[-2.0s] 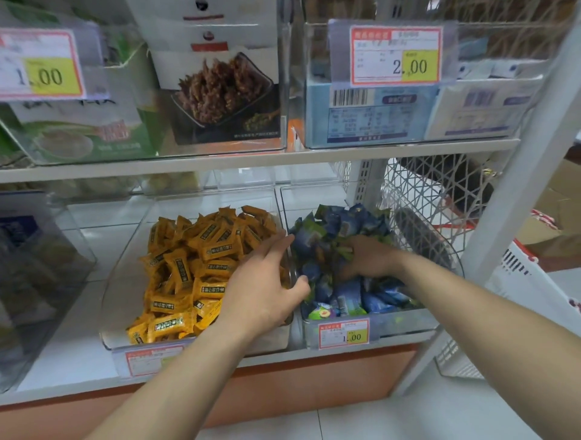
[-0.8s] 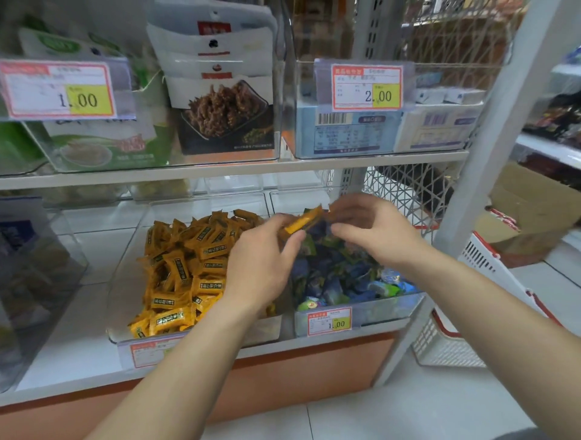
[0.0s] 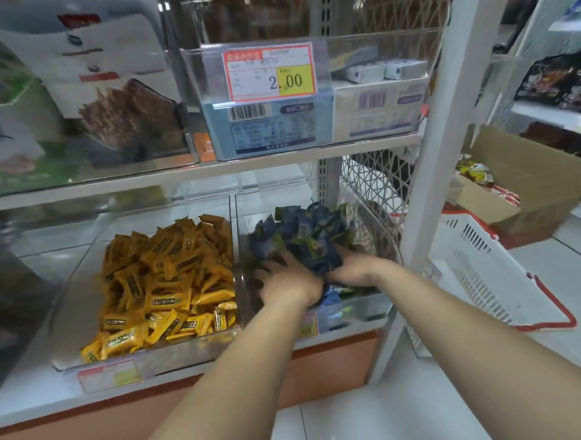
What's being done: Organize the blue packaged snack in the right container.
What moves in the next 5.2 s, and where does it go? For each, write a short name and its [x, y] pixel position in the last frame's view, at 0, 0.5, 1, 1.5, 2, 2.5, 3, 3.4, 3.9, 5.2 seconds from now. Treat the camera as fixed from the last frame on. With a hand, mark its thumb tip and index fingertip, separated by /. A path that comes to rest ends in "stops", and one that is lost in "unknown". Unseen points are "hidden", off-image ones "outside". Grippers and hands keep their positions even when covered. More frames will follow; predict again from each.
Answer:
bunch of blue and green snack packets: [304, 243] [313, 250] [317, 256] [305, 247] [320, 257] [314, 255] [312, 252] [319, 257] [292, 253] [292, 266]
left hand: [321, 271]/[273, 246] [312, 236]/[303, 243] [288, 198]/[290, 213] [361, 263]/[361, 260] [319, 286]/[323, 279] [327, 305]/[301, 268] [320, 269]/[304, 270] [309, 252]/[304, 243] [251, 285]/[242, 246] [251, 284]/[240, 240]
right hand: [321, 277]/[316, 260] [319, 268]/[316, 246] [334, 208]/[324, 216] [358, 304]/[354, 297] [380, 336]/[363, 297] [355, 313]/[349, 287] [327, 290]/[328, 288] [305, 274]/[303, 271] [289, 309]/[288, 310] [257, 250]/[258, 220]

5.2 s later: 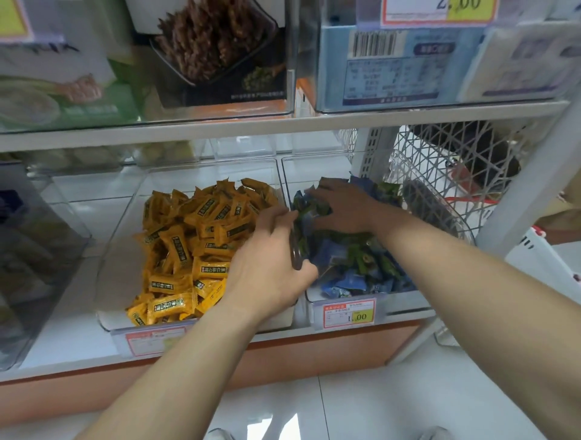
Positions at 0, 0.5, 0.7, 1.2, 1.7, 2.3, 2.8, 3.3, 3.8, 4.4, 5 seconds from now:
bunch of blue and green snack packets: [350, 245] [355, 241] [355, 244] [372, 247] [368, 245] [368, 229] [371, 230] [365, 239] [369, 238] [384, 246] [366, 248]
left hand: [316, 262]/[299, 212] [313, 264]/[299, 210] [315, 264]/[301, 210] [322, 242]/[310, 212] [347, 203]/[304, 212] [341, 183]/[348, 194] [338, 160]/[345, 171] [358, 234]/[340, 231] [359, 234]/[338, 241] [367, 183]/[361, 178] [314, 243]/[309, 216]
right hand: [304, 224]/[304, 190] [346, 270]/[341, 243] [323, 216]/[333, 210] [347, 200]/[341, 197] [346, 201]/[353, 200] [361, 178]/[360, 191] [389, 154]/[377, 168] [361, 221]/[362, 224] [358, 232]/[364, 234] [374, 186]/[361, 187] [353, 220]/[348, 216]

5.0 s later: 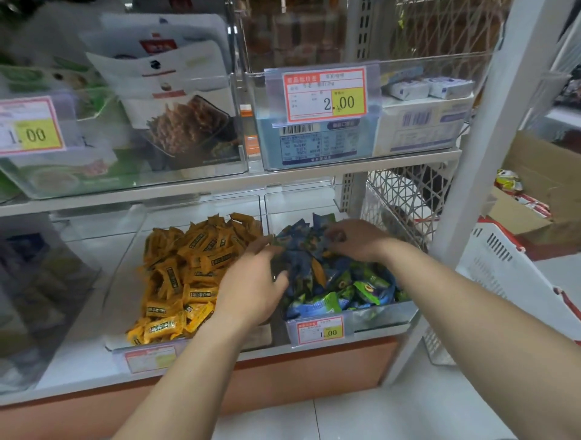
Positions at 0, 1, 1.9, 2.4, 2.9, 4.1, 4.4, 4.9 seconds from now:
yellow snack packet: hidden [270, 238] [251, 237] hidden hidden hidden hidden hidden
bunch of blue and green snack packets: [336, 270] [315, 274] [315, 274] [331, 267] [328, 256] [336, 271] [325, 258] [331, 248]
pile of yellow snack packets: [192, 272] [192, 272] [192, 272] [192, 272] [192, 272] [192, 272] [206, 269] [212, 272]
left hand: [286, 268]/[283, 245] [268, 247]/[262, 234] [263, 244]/[234, 226] [305, 260]/[299, 235] [348, 278]/[300, 258] [320, 221]/[325, 218] [252, 275]/[246, 243] [186, 280]/[173, 255]
right hand: [326, 246]/[323, 242] [311, 273]/[324, 274] [291, 257]/[292, 253] [334, 259]/[352, 248] [327, 257]/[337, 247] [331, 260]/[324, 250] [314, 292]/[305, 266] [185, 291]/[178, 246]

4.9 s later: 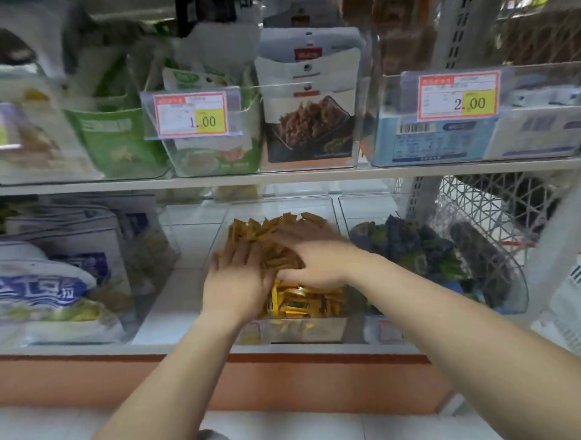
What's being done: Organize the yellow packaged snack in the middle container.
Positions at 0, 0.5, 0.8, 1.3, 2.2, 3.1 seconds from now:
bunch of blue and green snack packets: [409, 254] [409, 254] [409, 254] [409, 254] [401, 261] [395, 268]
pile of yellow snack packets: [283, 265] [288, 268] [284, 267] [287, 265] [269, 262] [267, 263]
left hand: [270, 266]/[257, 242] [282, 278]/[277, 245] [268, 268]/[258, 255] [281, 276]/[268, 243] [330, 267]/[324, 241] [335, 263]/[328, 243]
right hand: [275, 274]/[266, 233] [282, 245]/[289, 216] [273, 259]/[278, 223] [293, 275]/[294, 241] [380, 290]/[375, 259] [375, 263]/[386, 234]

